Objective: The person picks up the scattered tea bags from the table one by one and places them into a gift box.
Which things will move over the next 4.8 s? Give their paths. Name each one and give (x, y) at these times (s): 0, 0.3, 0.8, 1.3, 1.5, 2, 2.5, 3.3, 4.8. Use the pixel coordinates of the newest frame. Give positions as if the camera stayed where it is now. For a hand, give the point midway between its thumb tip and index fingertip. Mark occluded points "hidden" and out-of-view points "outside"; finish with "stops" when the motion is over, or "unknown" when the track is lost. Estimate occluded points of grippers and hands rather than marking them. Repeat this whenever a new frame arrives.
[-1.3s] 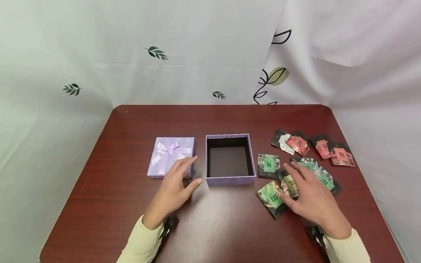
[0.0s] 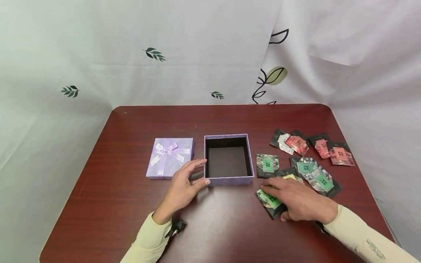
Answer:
tea bag with green label and yellowish print: (271, 200) (271, 201) (269, 199) (270, 201) (269, 201) (275, 192) (272, 190) (267, 200) (266, 198)
right hand: (271, 205) (269, 206) (267, 203) (268, 205) (268, 204) (270, 193) (273, 178) (262, 200) (267, 200)

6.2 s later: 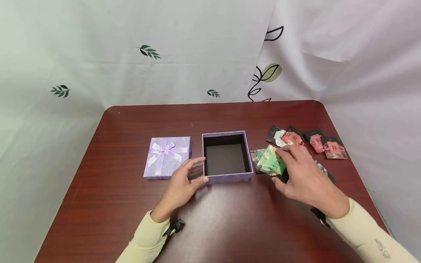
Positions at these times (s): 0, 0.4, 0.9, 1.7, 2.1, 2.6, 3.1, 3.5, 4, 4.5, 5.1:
tea bag with green label and yellowish print: (273, 162) (253, 155) (234, 152) (214, 154) (210, 158) (210, 161) (216, 162) stops
right hand: (274, 166) (252, 155) (232, 152) (215, 155) (212, 160) (213, 164) (213, 155) (234, 143) (257, 150) (257, 161) (258, 160)

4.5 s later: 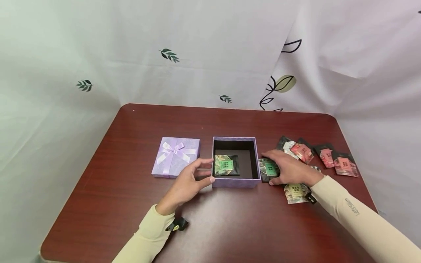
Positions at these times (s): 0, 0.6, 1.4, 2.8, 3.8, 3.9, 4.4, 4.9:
dark tea bag with green label: (269, 169) (270, 168) (269, 169) (276, 146) (234, 150) (229, 150) (225, 153) (225, 161)
right hand: (264, 169) (266, 168) (264, 171) (270, 147) (227, 152) (223, 153) (219, 156) (218, 163)

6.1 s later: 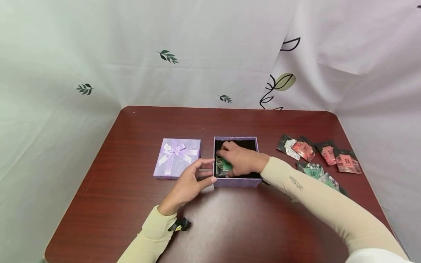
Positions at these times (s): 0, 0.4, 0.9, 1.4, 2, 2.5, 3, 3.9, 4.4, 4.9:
tea bag with yellow label: (302, 191) (302, 191) (302, 191) (302, 191) (302, 191) (302, 191) (302, 184) (301, 185) (302, 172) (298, 159)
right hand: (218, 166) (226, 160) (253, 153) (279, 157) (292, 176) (296, 192) (295, 187) (294, 187) (295, 174) (290, 162)

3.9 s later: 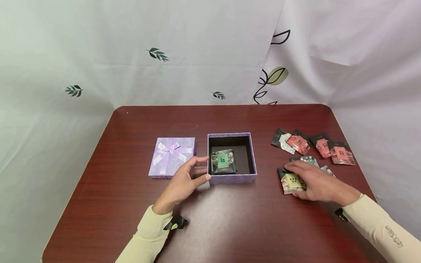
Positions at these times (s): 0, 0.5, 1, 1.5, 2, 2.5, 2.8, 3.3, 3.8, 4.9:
tea bag with yellow label: (291, 181) (292, 169) (288, 155) (265, 149) (237, 148) (222, 156) (219, 158) (218, 161) (218, 165) (222, 163)
right hand: (289, 182) (289, 169) (283, 158) (261, 149) (233, 148) (220, 156) (217, 158) (215, 162) (217, 166) (253, 146)

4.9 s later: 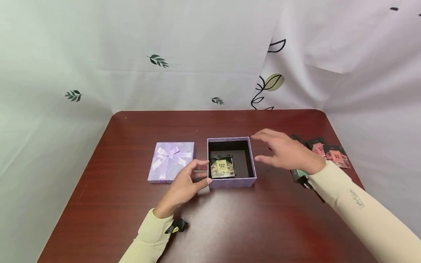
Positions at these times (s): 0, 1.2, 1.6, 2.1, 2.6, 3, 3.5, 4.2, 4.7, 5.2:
tea bag with green label and silver print: (321, 181) (321, 181) (321, 180) (321, 179) (322, 177) (314, 169) (297, 152) (258, 145) (226, 153) (216, 155)
right hand: (252, 149) (319, 176) (320, 182) (322, 184) (323, 182) (316, 172) (301, 155) (258, 147) (228, 154) (218, 158)

